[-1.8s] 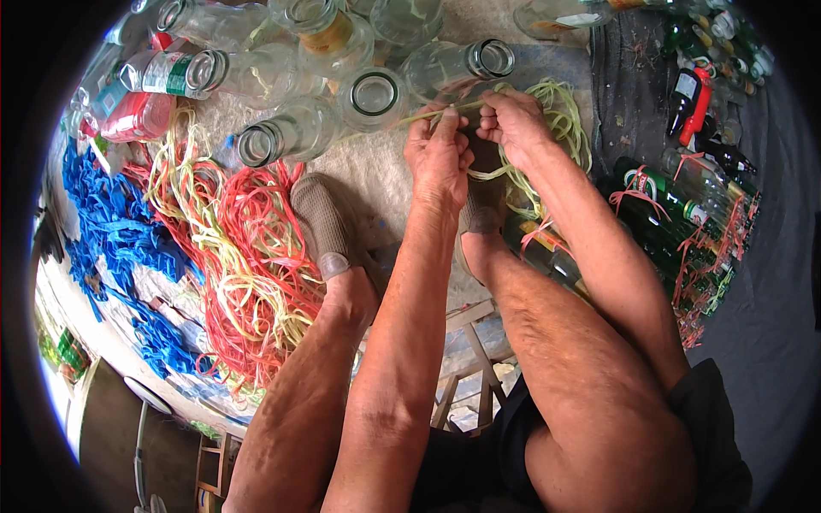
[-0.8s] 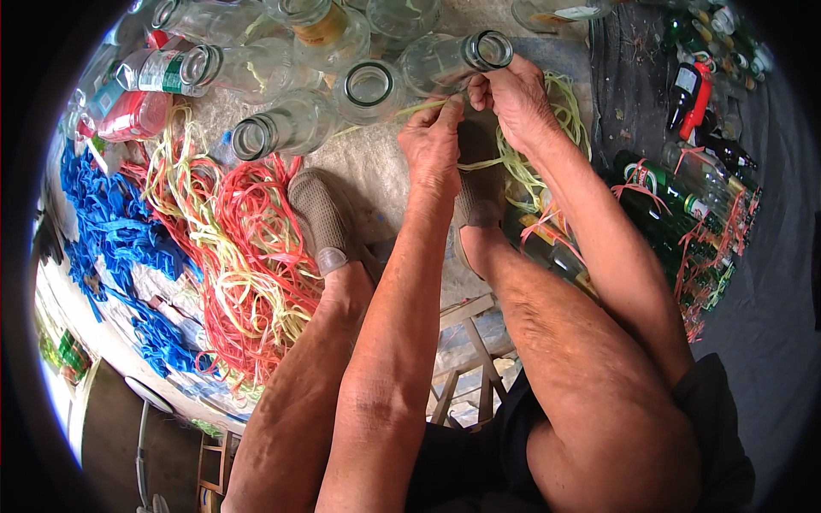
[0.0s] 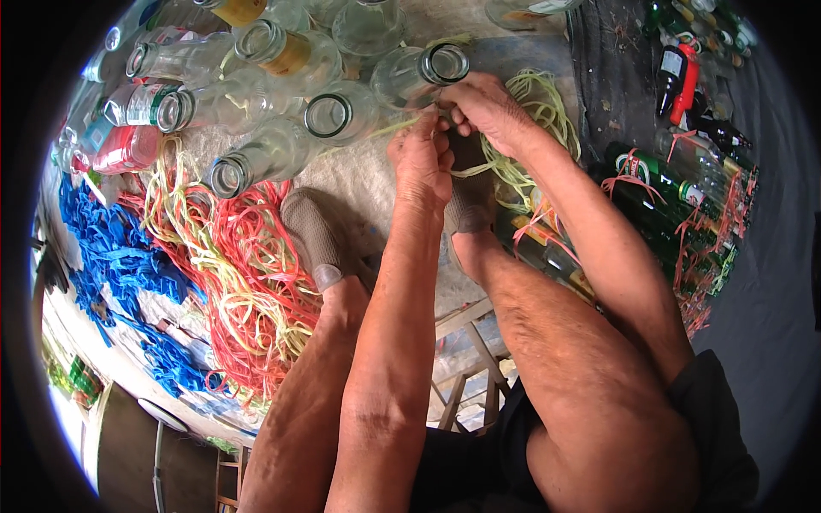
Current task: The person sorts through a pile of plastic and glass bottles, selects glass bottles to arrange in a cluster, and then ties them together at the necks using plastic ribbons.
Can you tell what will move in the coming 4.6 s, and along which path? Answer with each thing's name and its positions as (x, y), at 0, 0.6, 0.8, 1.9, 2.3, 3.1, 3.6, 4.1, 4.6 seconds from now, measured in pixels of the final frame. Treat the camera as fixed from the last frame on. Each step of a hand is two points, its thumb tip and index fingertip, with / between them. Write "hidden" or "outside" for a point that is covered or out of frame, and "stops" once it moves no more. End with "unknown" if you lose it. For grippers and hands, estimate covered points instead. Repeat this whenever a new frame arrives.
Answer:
light green plastic ribbon: (529, 122) (530, 129) (533, 129) (524, 151) (513, 153) (512, 155) (512, 156) (515, 156) (516, 162)
left hand: (433, 106)/(433, 121) (425, 108)/(427, 118) (428, 110)/(427, 122) (432, 109)/(428, 121) (420, 109)/(409, 121) (413, 109)/(417, 117) (412, 110)/(414, 121) (411, 112)/(417, 113) (419, 114)/(427, 106)
right hand: (440, 90)/(436, 101) (435, 102)/(430, 109) (444, 114)/(436, 115) (446, 107)/(453, 114) (444, 77)/(445, 82) (435, 80)/(438, 82) (434, 85)/(437, 87) (432, 85)/(441, 94) (432, 112)/(439, 117)

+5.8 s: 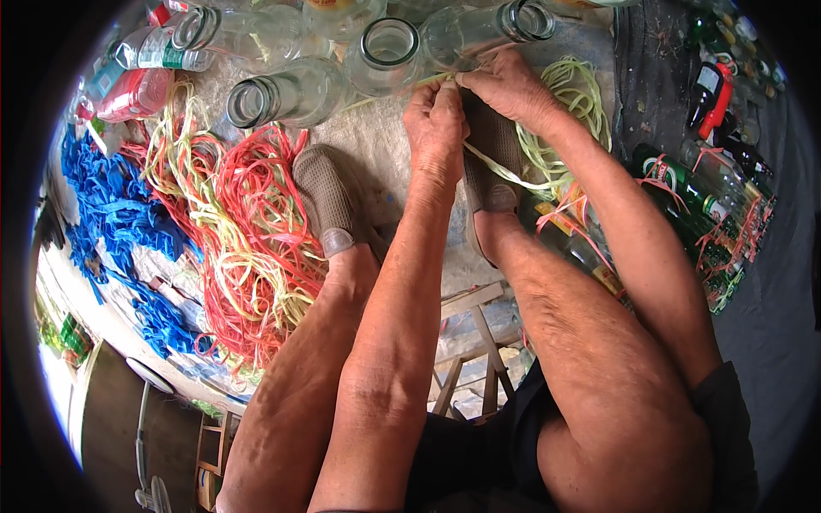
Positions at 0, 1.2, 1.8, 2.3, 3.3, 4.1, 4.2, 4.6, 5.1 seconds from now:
light green plastic ribbon: (554, 139) (542, 143) (543, 144) (542, 145) (544, 145) (539, 151) (541, 151) (560, 98) (564, 112)
left hand: (455, 83)/(459, 88) (465, 81)/(463, 84) (459, 83)/(456, 97) (455, 82)/(451, 94) (454, 81)/(444, 92) (449, 80)/(442, 87) (448, 80)/(441, 89) (447, 84)/(439, 96) (447, 85)/(447, 93)
right hand: (459, 79)/(466, 81) (473, 72)/(480, 83) (465, 73)/(459, 79) (456, 76)/(458, 81) (462, 74)/(463, 85) (475, 63)/(458, 58) (475, 66)/(458, 59) (468, 59)/(465, 73) (470, 69)/(458, 69)

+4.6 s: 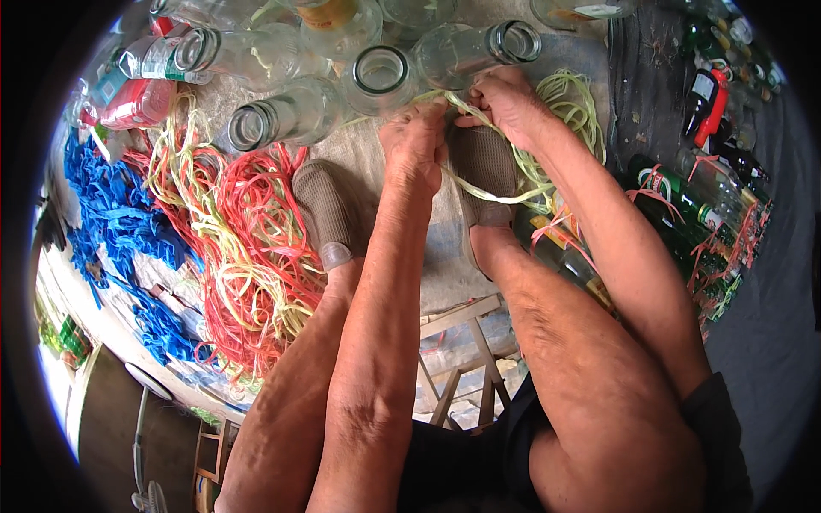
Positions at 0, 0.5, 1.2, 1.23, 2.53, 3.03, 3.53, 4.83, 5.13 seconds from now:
light green plastic ribbon: (554, 113) (558, 127) (564, 116) (567, 122) (559, 140) stops
left hand: (443, 101)/(436, 112) (443, 102)/(444, 109) (456, 166)/(444, 156) (455, 171)/(442, 157) (384, 59)/(358, 47) (398, 76)/(367, 57) (431, 89)/(397, 61) (449, 111)/(415, 72) (445, 111)/(413, 75)
right hand: (464, 76)/(461, 89) (467, 85)/(455, 86) (512, 121)/(510, 113) (515, 129)/(512, 121) (612, 254)/(598, 246) (614, 243)/(603, 233) (645, 159)/(638, 139) outside outside

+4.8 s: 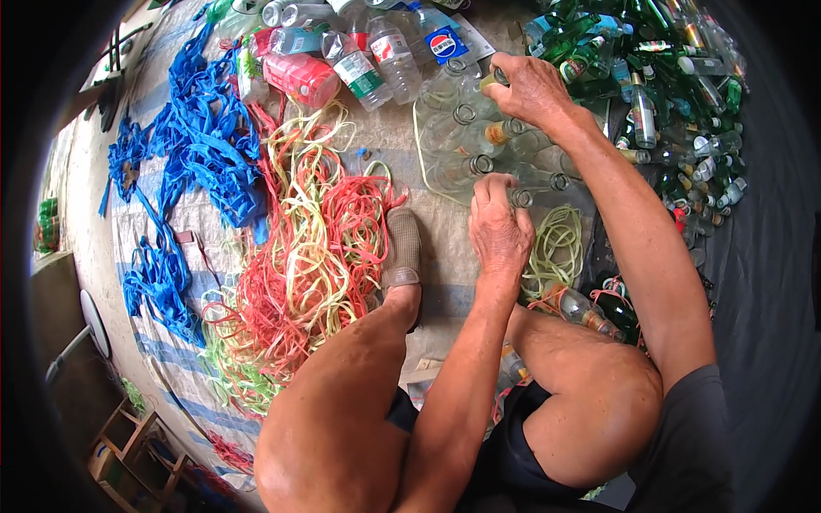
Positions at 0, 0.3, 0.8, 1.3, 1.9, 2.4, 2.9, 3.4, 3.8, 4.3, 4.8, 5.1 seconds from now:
clear glass bottle with gold neck foil and white label: (602, 161) (602, 161) (602, 161) (602, 161) (602, 161) (602, 161) (602, 161) (609, 165) (674, 178) (608, 156) (561, 147) (550, 149)
clear glass bottle with orange-gold neck foil: (491, 133) (491, 133) (491, 133) (491, 134) (491, 115) stops
right hand: (489, 89)/(497, 69) (488, 80)/(501, 66) (498, 76)/(511, 48) (505, 141)/(509, 123) (501, 118)/(514, 105) (499, 119)/(504, 89) (631, 148)/(651, 145) (639, 155)/(646, 163) (752, 178)/(747, 175) (689, 132)/(686, 129) (615, 120)/(615, 119) (595, 124)/(596, 124)

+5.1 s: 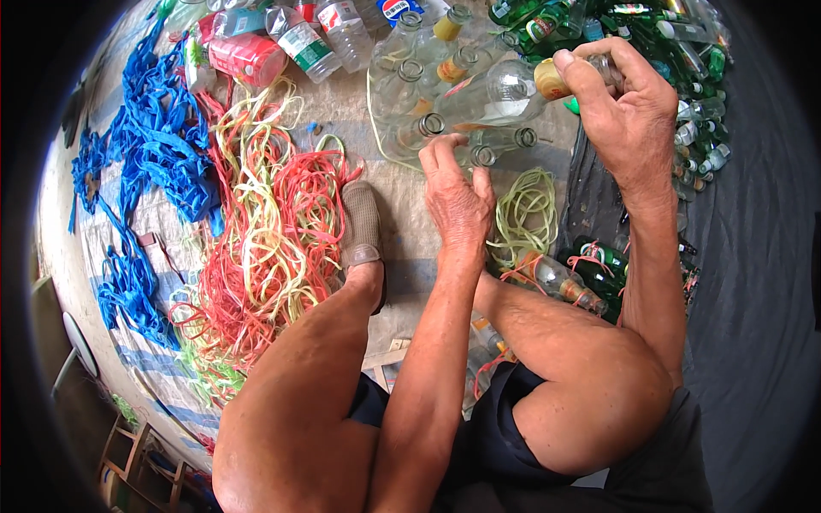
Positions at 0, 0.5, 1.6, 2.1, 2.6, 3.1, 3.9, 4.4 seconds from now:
light green plastic ribbon: (525, 214) (525, 214) (525, 214) (525, 214) (525, 214) (526, 209) (544, 205) (550, 197)
clear glass bottle with gold neck foil and white label: (505, 92) (512, 88) (455, 113) stops
left hand: (478, 166)/(459, 140) (476, 168)/(461, 143) (481, 167)/(464, 139) (478, 164)/(459, 137) (447, 177)/(441, 141) (420, 200)/(408, 176) (456, 228)/(453, 216) (475, 209)/(473, 195)
right hand: (563, 63)/(565, 66) (544, 63)/(554, 68) (457, 112)/(478, 101) (448, 113)/(470, 100) (508, 170)/(509, 170) (464, 233)/(467, 225) (503, 206)/(500, 212) (524, 191)/(522, 195)

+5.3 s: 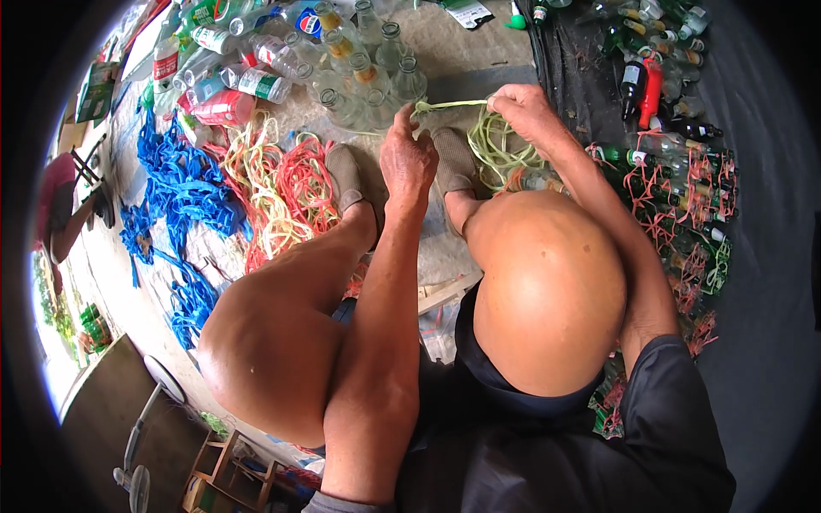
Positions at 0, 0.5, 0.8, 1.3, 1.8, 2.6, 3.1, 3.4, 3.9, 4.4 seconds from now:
light green plastic ribbon: (500, 139) (493, 126) (492, 124) (489, 125) (481, 120) (459, 109) (454, 106) (458, 107) (464, 128) (461, 142)
left hand: (423, 135)/(411, 106) (427, 140)/(425, 128) (429, 155)/(423, 148) (441, 144)/(426, 137) (439, 104)/(414, 83) (429, 77)/(401, 67) (427, 81)/(398, 67) (424, 82)/(399, 66) (430, 80)/(406, 68) (425, 83)/(396, 69)
right hand: (491, 103)/(491, 110) (500, 134)/(502, 146) (500, 127)/(502, 138) (474, 90)/(484, 99) (458, 79)/(464, 85) (416, 60)/(429, 59) (415, 45)/(427, 44) (429, 49)/(438, 52) (442, 69)/(443, 71) (452, 91)/(447, 85)

